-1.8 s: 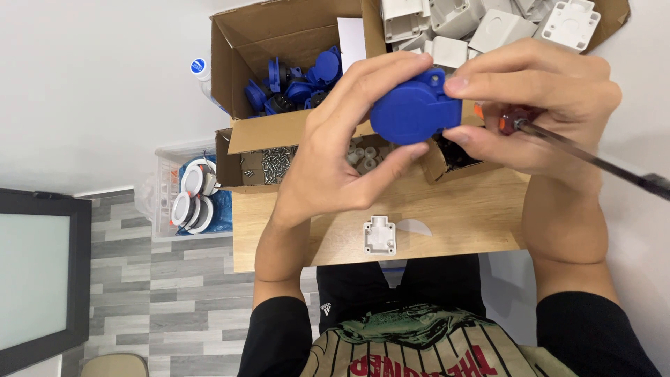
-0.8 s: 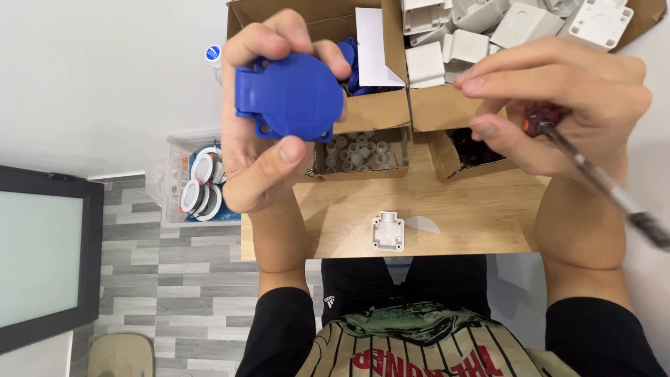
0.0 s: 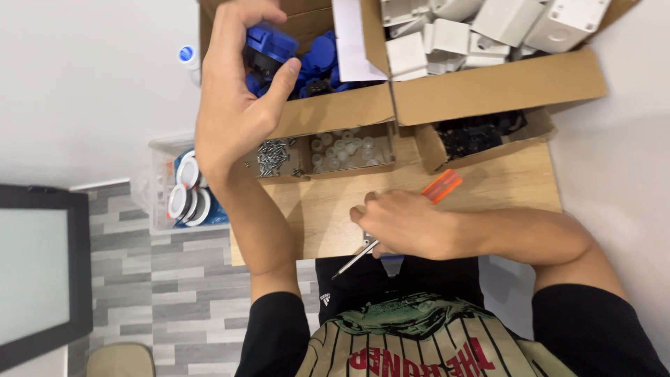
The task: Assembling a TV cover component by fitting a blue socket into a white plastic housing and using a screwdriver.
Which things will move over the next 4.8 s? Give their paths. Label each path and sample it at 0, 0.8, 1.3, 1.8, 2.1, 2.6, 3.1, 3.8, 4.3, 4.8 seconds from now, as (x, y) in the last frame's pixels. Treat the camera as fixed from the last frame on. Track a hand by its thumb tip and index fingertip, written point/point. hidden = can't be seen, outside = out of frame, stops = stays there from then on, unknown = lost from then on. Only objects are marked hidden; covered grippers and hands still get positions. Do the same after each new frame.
white plastic housing: (371, 239) (386, 135) (408, 119) (409, 113) (402, 99) (403, 111) (404, 110) (372, 102) (371, 141) (371, 173)
orange-handled screwdriver: (393, 225) (443, 180) (463, 168) (481, 162) (474, 146) (469, 148) (468, 145) (473, 168) (439, 252) (459, 259)
white half-moon plastic piece: (411, 219) (411, 219) (411, 219) (411, 219) (411, 219) (411, 219) (411, 219) (411, 219) (410, 219) (432, 240)
left hand: (290, 59)/(282, 22) (353, 111)/(374, 56) (386, 156)/(410, 48) (392, 166)/(399, 33) (434, 149)/(369, 52) (418, 126)/(382, 80) (423, 130)/(389, 83) (369, 149)/(379, 124) unknown
right hand: (380, 255)/(367, 217) (394, 160)/(384, 116) (391, 156)/(412, 88) (390, 159)/(438, 70) (409, 135)/(447, 50) (428, 113)/(446, 49) (435, 106)/(446, 47) (412, 155)/(443, 118) (409, 253)/(418, 221) (441, 241)/(440, 240)

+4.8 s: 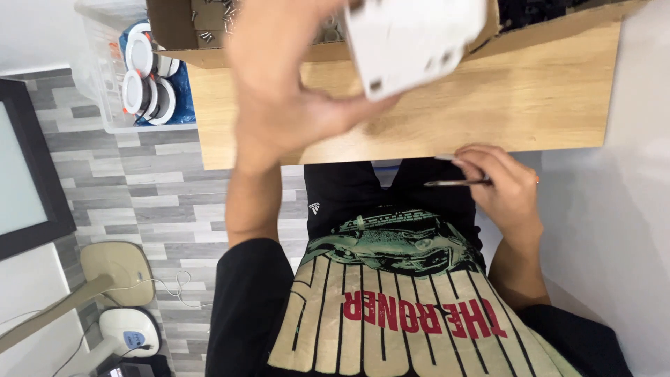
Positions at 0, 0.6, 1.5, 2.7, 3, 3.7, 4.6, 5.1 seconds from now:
white plastic housing: (414, 42) (413, 136) (417, 141) (416, 143) stops
orange-handled screwdriver: (476, 182) (486, 168) (465, 173) (467, 177) (465, 178) (465, 181) (467, 145) (471, 139)
white half-moon plastic piece: (448, 158) (441, 140) (425, 147) (420, 148) (419, 147) (418, 153) (429, 123) (435, 123)
left hand: (412, 85)/(384, 14) (419, 158)/(412, 113) (422, 161)/(418, 118) (416, 161)/(417, 121) (418, 160)/(417, 121) (417, 160)/(417, 119) (418, 165)/(412, 121) (417, 166)/(414, 121)
right hand: (458, 160)/(458, 158) (449, 140)/(444, 130) (436, 149)/(434, 141) (432, 151)/(431, 142) (431, 151)/(430, 142) (430, 154)/(428, 145) (443, 125)/(440, 119) (445, 124)/(444, 116)

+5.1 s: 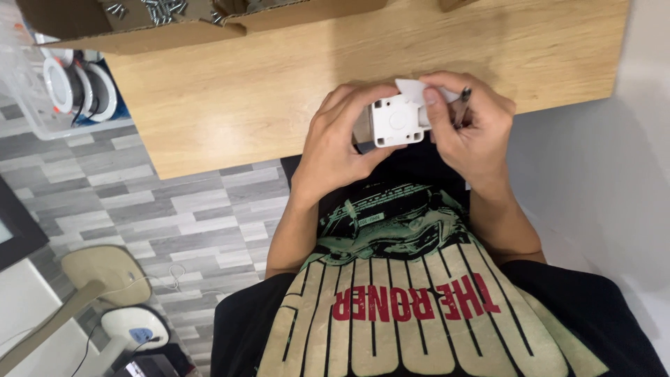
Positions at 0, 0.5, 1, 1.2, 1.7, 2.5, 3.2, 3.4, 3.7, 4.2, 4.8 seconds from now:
white plastic housing: (397, 120) (399, 120) (399, 120) (398, 120) (397, 120) (396, 121) (399, 118) (405, 119) (445, 6) outside hidden
orange-handled screwdriver: (462, 105) (467, 114) (467, 119) (467, 113) (464, 111) (464, 114) (465, 111) (499, 101) (539, 106) (548, 113) (504, 86)
white half-moon plastic piece: (419, 91) (416, 95) (415, 95) (415, 91) (413, 91) (410, 93) (422, 90) (451, 91) (485, 90) (492, 97) (422, 67)
left hand: (401, 141)/(393, 90) (400, 142)/(392, 91) (399, 141)/(392, 90) (397, 142)/(393, 91) (397, 143)/(391, 91) (399, 144)/(384, 93) (409, 144)/(391, 90) (420, 151)/(403, 91) (454, 41)/outside outside outside
right hand: (430, 90)/(428, 80) (427, 93)/(425, 85) (427, 91)/(425, 83) (429, 89)/(424, 82) (427, 87)/(419, 82) (425, 88)/(419, 83) (438, 89)/(432, 79) (461, 91)/(457, 79) (495, 93)/(487, 81) (501, 109)/(490, 93) (450, 85)/(460, 62)

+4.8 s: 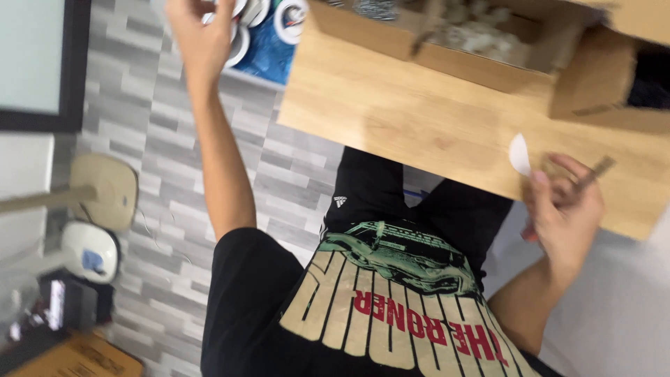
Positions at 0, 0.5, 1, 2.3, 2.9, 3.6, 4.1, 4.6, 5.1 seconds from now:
orange-handled screwdriver: (578, 188) (610, 175) (629, 154) (589, 166) stops
assembled white housing with blue socket: hidden (323, 32) (342, 27) (369, 147) (498, 170) (501, 169) (493, 171) stops
left hand: outside (300, 30)/(289, 22) (354, 43)/(335, 16) (379, 175)/(359, 124) (492, 182)/(506, 160) (492, 173)/(482, 167) (492, 174)/(486, 174) (495, 179)/(499, 165) (497, 158)/(497, 151)
right hand: (539, 170)/(550, 159) (616, 177)/(610, 189) (638, 151)/(640, 162) (475, 190)/(503, 167) (475, 178)/(500, 153) (472, 177)/(496, 151) stops

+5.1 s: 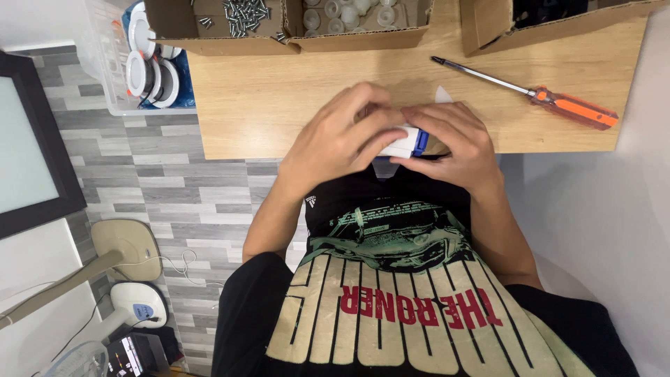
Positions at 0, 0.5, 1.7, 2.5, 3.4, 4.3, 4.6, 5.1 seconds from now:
white half-moon plastic piece: (443, 96) (443, 96) (515, 131) (451, 136) stops
right hand: (392, 150)/(405, 116) (386, 156)/(406, 113) (516, 135)/(528, 123) (434, 133)/(437, 121) stops

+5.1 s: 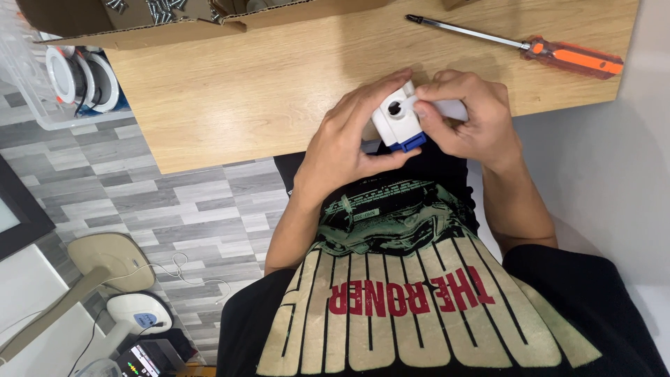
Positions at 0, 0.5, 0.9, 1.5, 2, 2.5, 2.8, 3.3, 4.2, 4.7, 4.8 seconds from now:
orange-handled screwdriver: (516, 44) (516, 44) (516, 44) (516, 44) (516, 44) (517, 69) (521, 100) (502, 120) (495, 124) (489, 128) (489, 127)
white half-moon plastic piece: (442, 108) (444, 109) (450, 116) (473, 83) (449, 76) stops
assembled white housing with blue socket: (399, 119) (398, 119) (400, 121) (397, 118) (390, 115) (363, 96) stops
left hand: (421, 154)/(403, 82) (421, 155)/(403, 83) (421, 155)/(405, 83) (423, 160)/(395, 81) (413, 142)/(410, 94) (397, 117)/(382, 72) stops
right hand: (416, 105)/(424, 93) (419, 109)/(429, 98) (421, 112)/(429, 103) (461, 76)/(470, 70) (469, 92)/(493, 62) (536, 87)/(577, 72) (605, 113)/(599, 102) (580, 127)/(577, 113) (545, 140)/(565, 126) (553, 126)/(535, 120) (543, 132)/(537, 123)

